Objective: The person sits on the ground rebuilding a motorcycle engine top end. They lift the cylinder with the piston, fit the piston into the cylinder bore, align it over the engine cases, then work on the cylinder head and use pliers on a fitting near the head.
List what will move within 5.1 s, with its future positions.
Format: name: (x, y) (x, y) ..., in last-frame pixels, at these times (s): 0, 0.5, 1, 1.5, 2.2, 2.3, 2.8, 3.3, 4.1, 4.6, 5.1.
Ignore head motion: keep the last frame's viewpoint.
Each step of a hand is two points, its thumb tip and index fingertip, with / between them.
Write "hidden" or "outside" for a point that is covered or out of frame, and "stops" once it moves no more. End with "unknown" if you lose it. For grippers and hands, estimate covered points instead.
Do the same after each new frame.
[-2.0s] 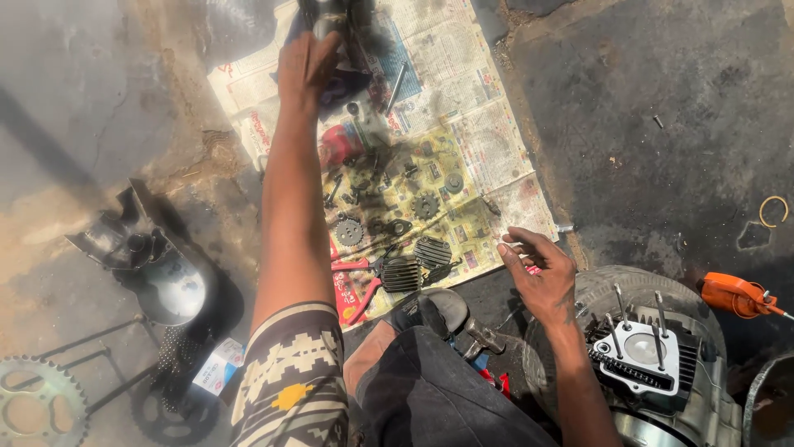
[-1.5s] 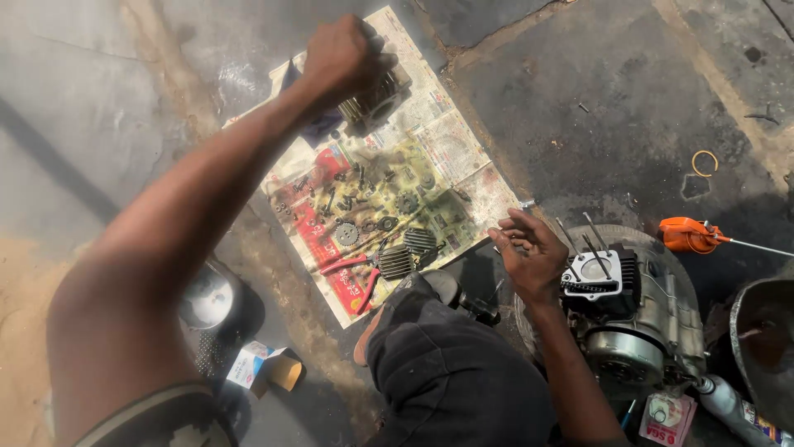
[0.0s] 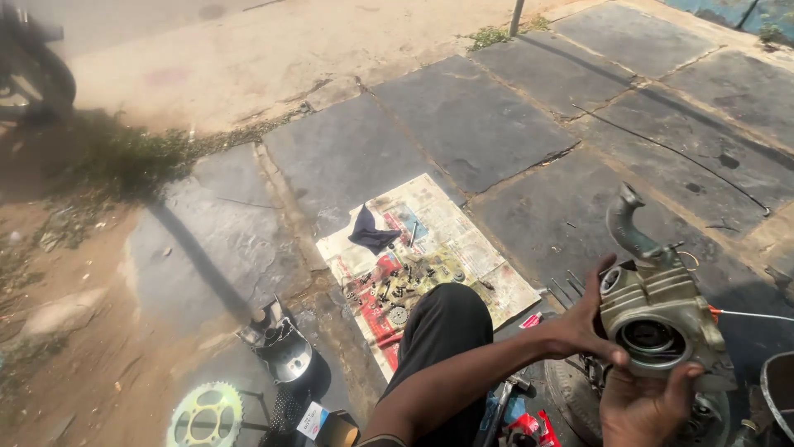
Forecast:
metal cylinder head with intake pipe: (658, 320) (589, 270) (528, 280) (532, 296) (573, 367) (572, 367) (571, 382) (568, 369) (600, 371) (602, 371) (579, 368)
black rag with pale pattern: hidden (509, 434) outside outside (628, 400) (622, 411) outside outside (586, 416) (578, 422) outside
left hand: (620, 356)/(611, 257) (530, 234)/(575, 221) (490, 225)/(558, 216) (468, 245)/(531, 248) (552, 314)/(591, 323) (558, 323)/(591, 320) (565, 356)/(588, 324) (566, 338)/(578, 328) (603, 371)/(584, 334) (610, 378)/(584, 332) (577, 334)/(579, 326)
right hand: (699, 367)/(678, 329) (570, 354)/(580, 339) outside outside (619, 437)/(617, 410) (608, 439)/(606, 417) outside outside/(716, 446) (594, 433)/(573, 399) (577, 425)/(592, 403) outside

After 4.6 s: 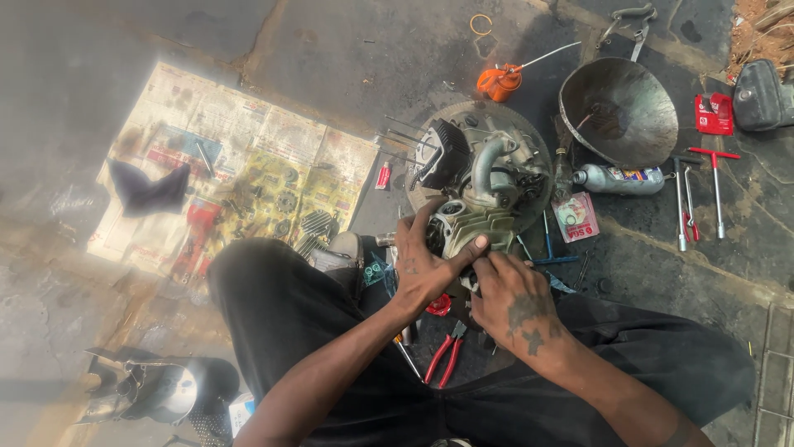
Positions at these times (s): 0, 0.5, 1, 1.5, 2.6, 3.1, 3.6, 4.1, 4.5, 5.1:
metal cylinder head with intake pipe: (475, 236) (457, 255) (485, 288) (492, 312) (561, 259) (615, 245) (644, 223) (657, 221) (659, 233) (659, 236)
black rag with pale pattern: (478, 288) (561, 361) hidden hidden (447, 317) (441, 307) (499, 196) (551, 176) (527, 162) (569, 231)
left hand: (485, 244)/(442, 203) (438, 232)/(435, 204) (442, 244)/(477, 239) (440, 229)/(489, 255) (439, 317)/(459, 295) (452, 272)/(443, 275) (508, 214)/(493, 187) (569, 188)/(558, 177) (565, 164)/(554, 153) (604, 244)/(587, 239)
right hand: (479, 295)/(480, 267) (550, 367)/(521, 348) (587, 202)/(552, 186) (567, 190)/(549, 178) (700, 171)/(681, 165) outside/(787, 200) outside outside outside outside

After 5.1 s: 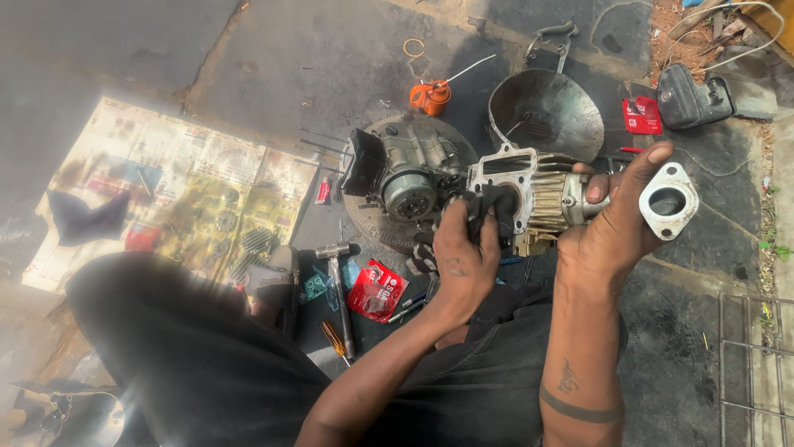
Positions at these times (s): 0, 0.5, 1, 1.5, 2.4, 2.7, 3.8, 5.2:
metal cylinder head with intake pipe: (524, 201) (529, 208) (516, 204) (525, 195) (409, 240) (363, 288) (357, 302) (270, 166)
black rag with pale pattern: (478, 217) (435, 205) (418, 201) (482, 296) (372, 324) stops
left hand: (489, 217)/(476, 215) (417, 198)/(410, 194) (454, 210)/(460, 174) (453, 286)/(466, 253) (318, 199)/(380, 181) (321, 285)/(389, 227) (354, 330)/(347, 251) (259, 197)/(264, 130)
right hand: (667, 151)/(639, 167) (687, 166)/(664, 177) (656, 149)/(637, 161) (683, 144)/(660, 162) (476, 219)/(476, 208) (378, 220)/(382, 214) (359, 254)/(344, 214) (274, 100)/(292, 101)

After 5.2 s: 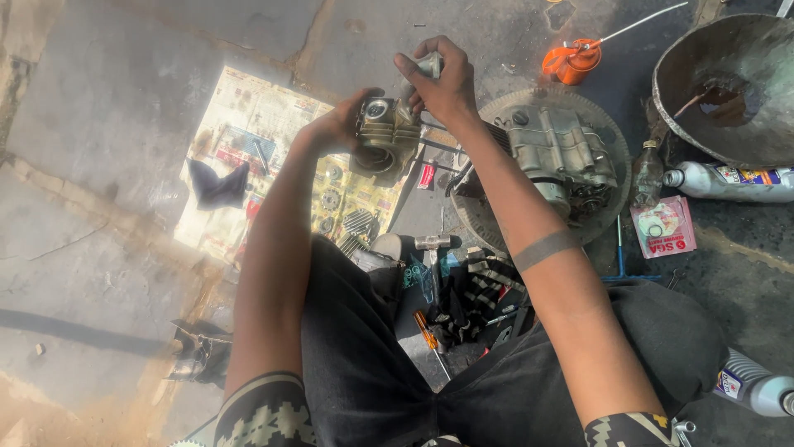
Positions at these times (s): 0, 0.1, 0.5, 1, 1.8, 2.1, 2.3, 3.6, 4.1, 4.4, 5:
metal cylinder head with intake pipe: (385, 134) (381, 135) (376, 141) (484, 131) (488, 121) (489, 117) (491, 114) (593, 62) (588, 73) (583, 84) (625, 100)
black rag with pale pattern: (474, 298) (474, 298) (474, 298) (474, 298) (474, 298) (474, 298) (474, 298) (474, 298) (474, 298) (474, 298) (481, 261)
left hand: (370, 165)/(379, 90) (367, 164)/(379, 94) (352, 163)/(381, 94) (502, 170)/(448, 70) (468, 127)/(467, 105) (459, 125)/(462, 102) (452, 128)/(455, 102) (499, 123)/(501, 91) (499, 125)/(494, 112) (503, 137)/(493, 118) (478, 314)/(485, 294)
right hand: (398, 61)/(416, 59) (399, 63)/(411, 52) (395, 64)/(402, 34) outside outside outside outside outside outside outside outside

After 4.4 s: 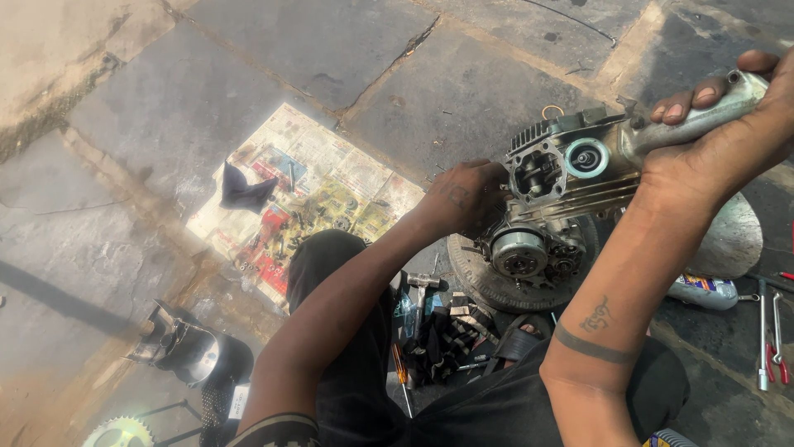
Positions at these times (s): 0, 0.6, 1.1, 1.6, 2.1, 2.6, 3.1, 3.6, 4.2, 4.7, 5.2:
metal cylinder head with intake pipe: (568, 168) (593, 177) (590, 177) (521, 187) (490, 210) (480, 223) (495, 217) (507, 218) (466, 228) (495, 234) (502, 213)
black rag with pale pattern: (452, 335) (468, 329) (456, 336) (510, 246) (391, 237) (425, 323) (411, 379) (411, 379) (411, 379) hidden hidden
left hand: (508, 194)/(503, 181) (455, 382)/(465, 365) (477, 326)/(463, 317) (532, 201)/(510, 176) (428, 255)/(432, 239) (442, 341)/(437, 321) (471, 243)/(457, 231) (488, 238)/(490, 201) (407, 253)/(437, 161) (448, 218)/(493, 218) (450, 205)/(496, 196)
right hand: (788, 88)/(731, 86) outside/(789, 80) outside/(782, 75) (705, 69)/(643, 95) (703, 82)/(634, 105) (670, 90)/(611, 119) (660, 121)/(581, 166) (652, 112)/(583, 153) (606, 82)/(562, 114) (533, 90)/(527, 96) (534, 231)/(542, 224)

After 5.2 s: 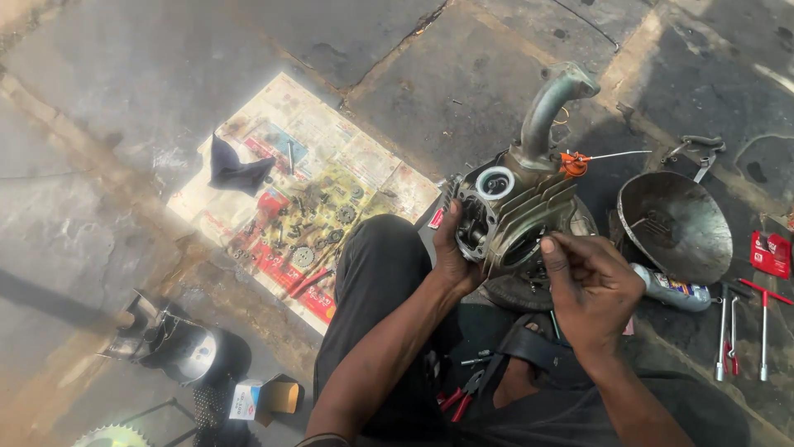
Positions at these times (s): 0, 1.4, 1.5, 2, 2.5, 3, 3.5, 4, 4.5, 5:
metal cylinder head with intake pipe: (511, 217) (519, 229) (517, 230) (516, 228) (517, 232) (513, 231) (514, 233) (523, 239) (535, 251) (528, 254)
left hand: (453, 202)/(496, 196) (491, 225)/(482, 189) (492, 227)/(482, 188) (485, 222)/(482, 194) (490, 226)/(482, 193) (490, 225)/(485, 197) (493, 221)/(499, 206) (497, 219)/(512, 227) (501, 233)/(490, 226) (495, 231)/(480, 227)
right hand: (553, 243)/(560, 236) (543, 262)/(538, 257) (542, 264)/(537, 260) (540, 265)/(535, 258) (537, 265)/(533, 264) (531, 266)/(525, 264) (536, 269)/(535, 263) (600, 232)/(589, 200) (567, 211)/(543, 213) (561, 226)/(537, 223)

